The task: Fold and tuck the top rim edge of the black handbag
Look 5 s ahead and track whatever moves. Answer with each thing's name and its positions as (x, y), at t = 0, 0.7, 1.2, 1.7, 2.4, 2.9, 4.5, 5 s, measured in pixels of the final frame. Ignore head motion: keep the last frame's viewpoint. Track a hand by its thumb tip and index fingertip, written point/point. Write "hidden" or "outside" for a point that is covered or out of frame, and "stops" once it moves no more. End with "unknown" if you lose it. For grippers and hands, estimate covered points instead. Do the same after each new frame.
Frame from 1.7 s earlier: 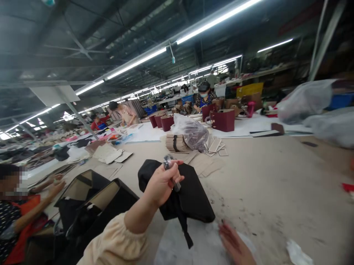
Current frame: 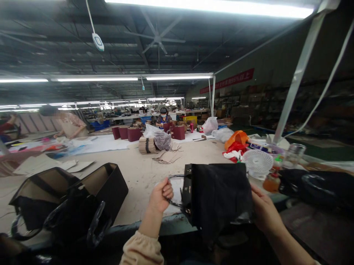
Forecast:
black handbag: (218, 195) (213, 201) (197, 207) (201, 202) (191, 187) (196, 183) (196, 184) (199, 188)
left hand: (169, 178)/(169, 185) (167, 194)/(165, 209) unknown
right hand: (241, 186)/(235, 178) (239, 197)/(237, 183) (212, 244)/(204, 214) unknown

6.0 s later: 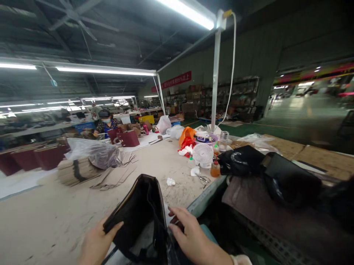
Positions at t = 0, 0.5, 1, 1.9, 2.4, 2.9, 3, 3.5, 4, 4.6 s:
black handbag: (141, 219) (140, 224) (138, 227) (149, 225) (142, 227) (143, 228) (146, 230) (153, 226) stops
left hand: (119, 221)/(115, 217) (123, 229)/(123, 213) (126, 226)/(124, 211) (125, 232)/(124, 216) (124, 228)/(123, 215) (123, 227)/(123, 216) (123, 230)/(124, 219) (126, 232)/(125, 223) (132, 229)/(129, 219) (133, 232)/(130, 221)
right hand: (174, 227)/(167, 211) (144, 212)/(150, 191) (150, 214)/(138, 204) (146, 183)/(149, 177) (137, 197)/(139, 185) (125, 225)/(131, 222) (126, 227)/(132, 224) (132, 220)/(138, 218) (131, 227)/(126, 230) (129, 226)/(136, 229)

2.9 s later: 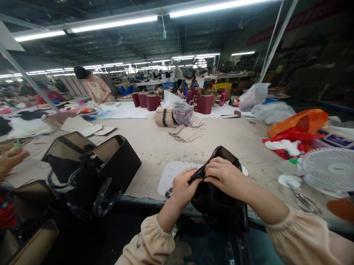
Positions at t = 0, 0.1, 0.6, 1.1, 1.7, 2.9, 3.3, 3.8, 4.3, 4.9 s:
black handbag: (220, 195) (224, 200) (232, 202) (236, 204) (235, 204) (234, 201) (234, 201) (232, 199) (230, 198) (235, 195)
left hand: (200, 179)/(201, 171) (200, 181)/(203, 174) (202, 185)/(202, 178) (207, 186)/(206, 177) (208, 190)/(207, 179) (200, 183)/(202, 178) (200, 182)/(202, 178) (200, 182)/(202, 179) (205, 176)/(205, 174) (206, 175)/(205, 175)
right hand: (205, 180)/(208, 181) (206, 183)/(210, 184) (210, 181)/(214, 182) (211, 187)/(204, 185) (209, 184)/(212, 190) (209, 183)/(211, 184) (211, 176)/(212, 179) (210, 173)/(212, 178) (210, 172)/(212, 175) (217, 167)/(218, 170)

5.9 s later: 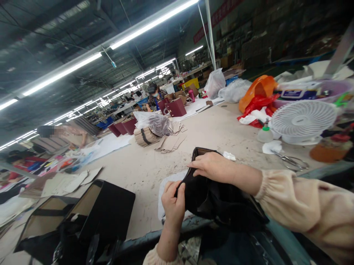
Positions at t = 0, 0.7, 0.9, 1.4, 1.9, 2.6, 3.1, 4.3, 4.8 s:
black handbag: (218, 193) (204, 204) (203, 203) (204, 199) (205, 198) (204, 198) (204, 197) (209, 193) (209, 192)
left hand: (183, 185)/(185, 184) (172, 188)/(174, 188) (172, 187)/(174, 187) (174, 186)/(177, 189) (181, 177)/(182, 181) (181, 177)/(181, 182) (181, 177)/(180, 183) (190, 167)/(190, 174) (190, 167)/(190, 174)
right hand: (194, 173)/(189, 167) (184, 176)/(182, 172) (184, 175)/(183, 171) (184, 173)/(186, 171) (191, 171)/(182, 161) (191, 165)/(185, 159) (190, 165)/(190, 165) (198, 157)/(198, 157) (199, 157)/(198, 157)

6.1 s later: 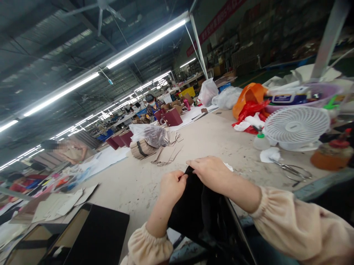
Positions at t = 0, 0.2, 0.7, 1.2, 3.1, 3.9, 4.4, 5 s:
black handbag: (202, 212) (202, 212) (201, 211) (201, 212) (197, 217) (200, 209) (198, 207) (196, 204)
left hand: (185, 176)/(186, 184) (187, 177)/(186, 185) (189, 177)/(186, 186) (188, 176)/(187, 183) (165, 215)/(157, 238) (194, 184)/(191, 189) (191, 181)/(189, 188) (190, 177)/(186, 184)
right hand: (196, 170)/(188, 166) (196, 166)/(189, 158) (195, 165)/(193, 164) (194, 165)/(194, 167) (213, 180)/(204, 170) (206, 176)/(200, 170) (205, 175)/(202, 175) (204, 171)/(203, 174)

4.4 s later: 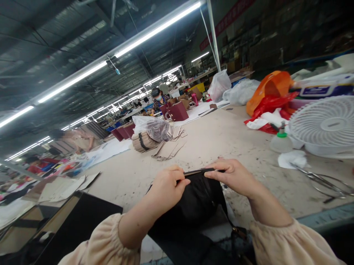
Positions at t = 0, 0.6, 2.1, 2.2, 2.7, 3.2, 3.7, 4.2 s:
black handbag: (194, 213) (191, 210) (192, 209) (192, 209) (189, 206) (188, 202) (187, 201) (185, 204)
left hand: (188, 180)/(185, 189) (187, 175)/(182, 183) (187, 172)/(181, 182) (188, 174)/(181, 183) (179, 172)/(175, 180) stops
right hand: (206, 175)/(203, 174) (205, 170)/(204, 173) (196, 170)/(198, 173) (196, 170)/(198, 173) (201, 167)/(204, 172) (201, 168)/(205, 172) (201, 168)/(202, 169) (193, 168)/(197, 172)

